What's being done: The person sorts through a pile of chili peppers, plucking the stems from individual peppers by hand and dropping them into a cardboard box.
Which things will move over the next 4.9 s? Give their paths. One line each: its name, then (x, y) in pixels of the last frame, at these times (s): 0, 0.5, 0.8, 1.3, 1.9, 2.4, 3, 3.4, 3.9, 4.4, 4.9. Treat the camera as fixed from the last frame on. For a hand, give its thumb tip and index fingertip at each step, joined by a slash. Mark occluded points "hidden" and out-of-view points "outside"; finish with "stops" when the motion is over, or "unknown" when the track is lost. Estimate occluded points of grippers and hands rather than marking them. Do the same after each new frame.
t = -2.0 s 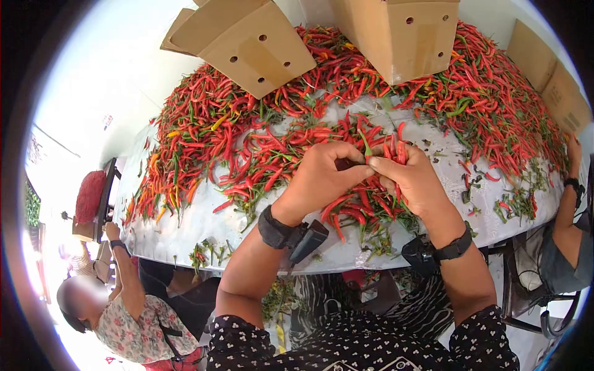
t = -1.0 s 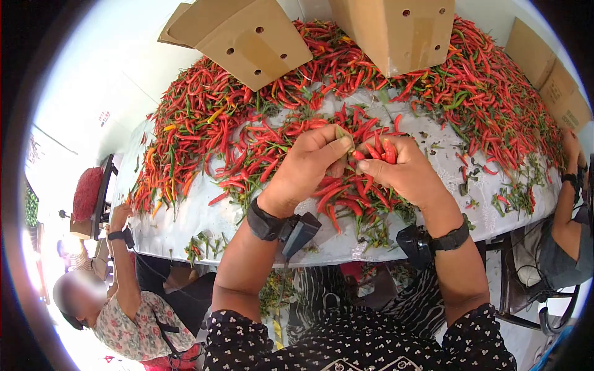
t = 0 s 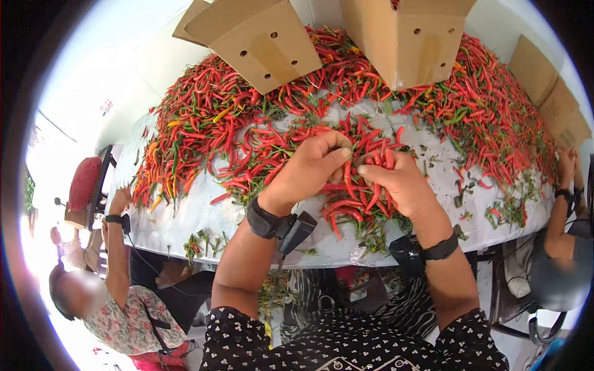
bunch of red chili peppers: (381, 165) (378, 160) (380, 165) (384, 162) (396, 152) (381, 139) (398, 143) (412, 143) (391, 149) (380, 157) (382, 162)
long red chili pepper: hidden hidden hidden hidden (345, 121) (361, 132) (380, 133) hidden hidden hidden hidden
left hand: (349, 152)/(352, 156) (355, 155)/(353, 156) (354, 157)/(354, 162) (345, 148)/(341, 153) (324, 127)/(325, 128) (340, 144)/(346, 146) (347, 151)/(344, 153) (348, 181)/(354, 169) (339, 143)/(338, 143) (349, 153)/(349, 149) (346, 150)/(352, 159)
right hand: (361, 167)/(364, 167) (362, 168)/(367, 164) (360, 174)/(365, 166) (363, 172)/(366, 164) (375, 155)/(376, 151) (369, 125)/(367, 124) (391, 120)/(389, 123) (416, 116)/(413, 125) (374, 145)/(368, 142) (357, 162)/(356, 159) (360, 168)/(358, 162)

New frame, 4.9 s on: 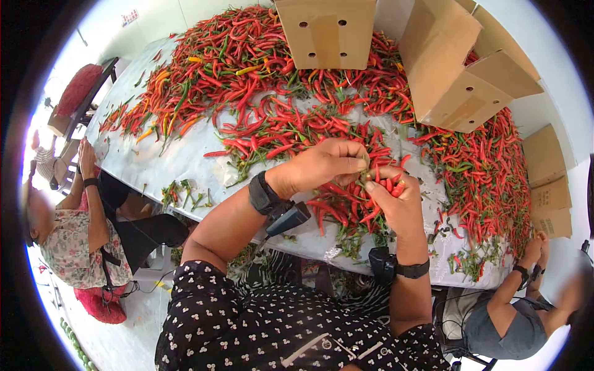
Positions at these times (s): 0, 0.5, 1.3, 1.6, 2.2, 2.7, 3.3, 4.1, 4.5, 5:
bunch of red chili peppers: (390, 186) (400, 182) (390, 179) (396, 180) (396, 181) (395, 185) (407, 182) (398, 181) (405, 185) (405, 188)
long red chili pepper: hidden hidden (377, 157) (389, 162) (398, 169) (398, 168) (419, 168) hidden hidden hidden
long red chili pepper: hidden hidden hidden hidden hidden hidden hidden (373, 176) (397, 171) (404, 172)
left hand: (366, 164)/(366, 173) (333, 192)/(337, 183) (365, 172)/(364, 167) (366, 171)/(368, 165) (363, 173)/(363, 167) (362, 177)/(365, 173) (339, 197)/(346, 189) (386, 151)/(379, 151) (373, 170)/(379, 165) (375, 179)/(379, 174)
right hand: (369, 183)/(369, 177) (390, 172)/(389, 169) (365, 179)/(366, 169) (380, 172)/(382, 161) (381, 170)/(383, 160) (392, 169)/(389, 160) (421, 164)/(414, 161) (384, 174)/(380, 164) (408, 168)/(402, 162) (414, 167)/(404, 163)

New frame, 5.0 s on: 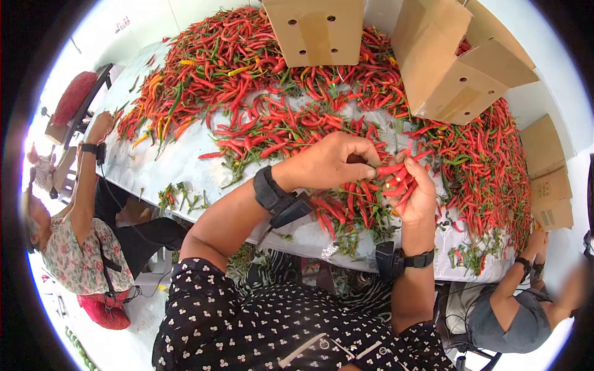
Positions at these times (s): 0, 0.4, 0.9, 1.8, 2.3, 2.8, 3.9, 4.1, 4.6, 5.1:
bunch of red chili peppers: (401, 182) (407, 178) (483, 280) hidden hidden hidden hidden hidden hidden hidden
long red chili pepper: (399, 166) (419, 163) hidden hidden hidden hidden hidden hidden hidden hidden
blemished red chili pepper: hidden hidden hidden hidden hidden hidden (367, 150) (376, 155) (391, 163) (395, 166)
left hand: (370, 174)/(373, 169) (362, 156)/(360, 153) (358, 167)/(360, 160) (353, 156)/(355, 150) (344, 182)/(350, 168) (330, 194)/(339, 180) (363, 157)/(366, 156) (371, 166)/(373, 163) (372, 177)/(372, 176) (368, 179)/(368, 177)
right hand: (409, 160)/(399, 157) (410, 162)/(407, 154) (499, 276)/(493, 271) (527, 20)/(530, 29) (420, 237)/(422, 224) (354, 224)/(359, 208) (369, 175)/(369, 170) (372, 179)/(370, 172) (379, 175)/(379, 167) (385, 174)/(383, 169)

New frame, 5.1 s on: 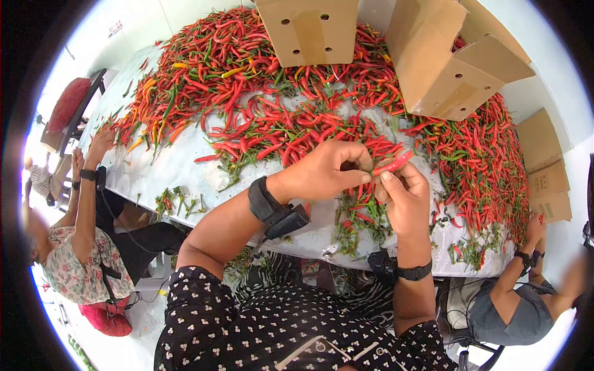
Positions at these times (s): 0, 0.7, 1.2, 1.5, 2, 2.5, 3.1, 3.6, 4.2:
blemished red chili pepper: (394, 164) (377, 176) (371, 179) (389, 172) (379, 190) hidden hidden hidden hidden
left hand: (367, 179)/(366, 176) (369, 170)/(371, 165) (358, 158)/(356, 160) (329, 178)/(335, 171) (345, 171)/(347, 165) (363, 168)/(360, 166) (357, 172)/(348, 181) (334, 186)/(341, 174) (344, 151)/(339, 151)
right hand: (384, 172)/(381, 168) (387, 183)/(369, 188) (375, 177)/(361, 178) (392, 168)/(379, 166) (377, 174)/(369, 174) (358, 181)/(358, 176) (395, 167)/(385, 163) (396, 168)/(388, 164) (378, 176)/(379, 177)

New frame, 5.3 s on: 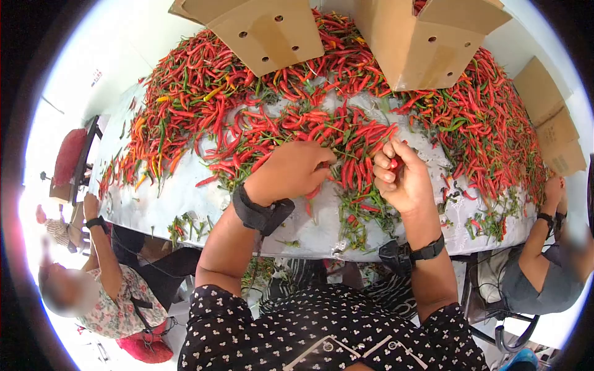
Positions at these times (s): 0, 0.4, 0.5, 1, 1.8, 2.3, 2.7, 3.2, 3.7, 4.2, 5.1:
bunch of red chili peppers: (394, 162) (382, 173) (380, 175) (379, 177) (393, 157) (393, 157) (390, 165) (367, 179) (380, 169) (378, 171) (392, 177)
small red chili pepper: hidden hidden hidden (351, 152) (370, 153) hidden hidden hidden hidden hidden hidden
left hand: (327, 171)/(330, 159) (329, 176)/(327, 159) (326, 178)/(325, 159) (339, 164)/(337, 153) (349, 165)/(347, 162) (339, 171)/(342, 171) (311, 201)/(305, 191) (326, 183)/(320, 173) (337, 184)/(340, 172) (343, 193)/(340, 189) (324, 175)/(324, 165)
right hand: (399, 138)/(395, 153) (375, 153)/(374, 158) (372, 155)/(372, 160) (366, 160)/(366, 160) (374, 152)/(376, 154) (396, 143)/(393, 153) (392, 145)/(387, 155) (353, 171)/(350, 173) (375, 158)/(375, 161) (373, 161)/(372, 165) (391, 152)/(386, 152)

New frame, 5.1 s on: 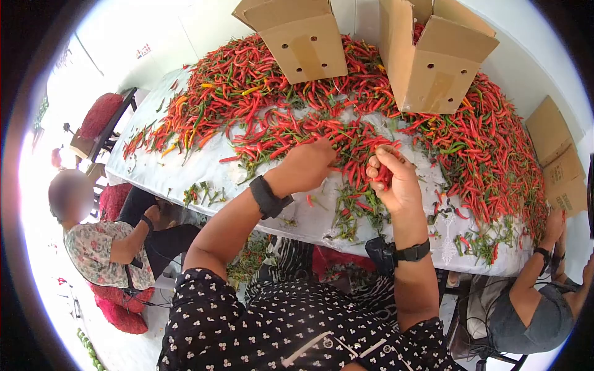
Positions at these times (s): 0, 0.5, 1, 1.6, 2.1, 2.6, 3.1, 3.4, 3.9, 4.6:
bunch of red chili peppers: (382, 171) (368, 176) (369, 175) (373, 172) (398, 163) (395, 170) (371, 174) (368, 176) (378, 174) (392, 164)
curved red chili pepper: hidden hidden hidden hidden hidden hidden hidden (350, 184) (364, 183) hidden
left hand: (329, 168)/(330, 160) (343, 151)/(338, 143) (348, 168)/(352, 156) (348, 170)/(348, 165) (352, 188)/(351, 176) (338, 190)/(334, 182) (342, 187)/(341, 178) (349, 156)/(347, 159) (335, 159)/(336, 153) (342, 173)/(341, 168)
right hand: (383, 149)/(380, 150) (363, 155)/(362, 159) (367, 152)/(367, 157) (373, 151)/(374, 156) (407, 144)/(402, 148) (399, 143)/(395, 152) (363, 156)/(360, 160) (354, 166)/(352, 166) (371, 155)/(371, 165) (387, 149)/(385, 151)

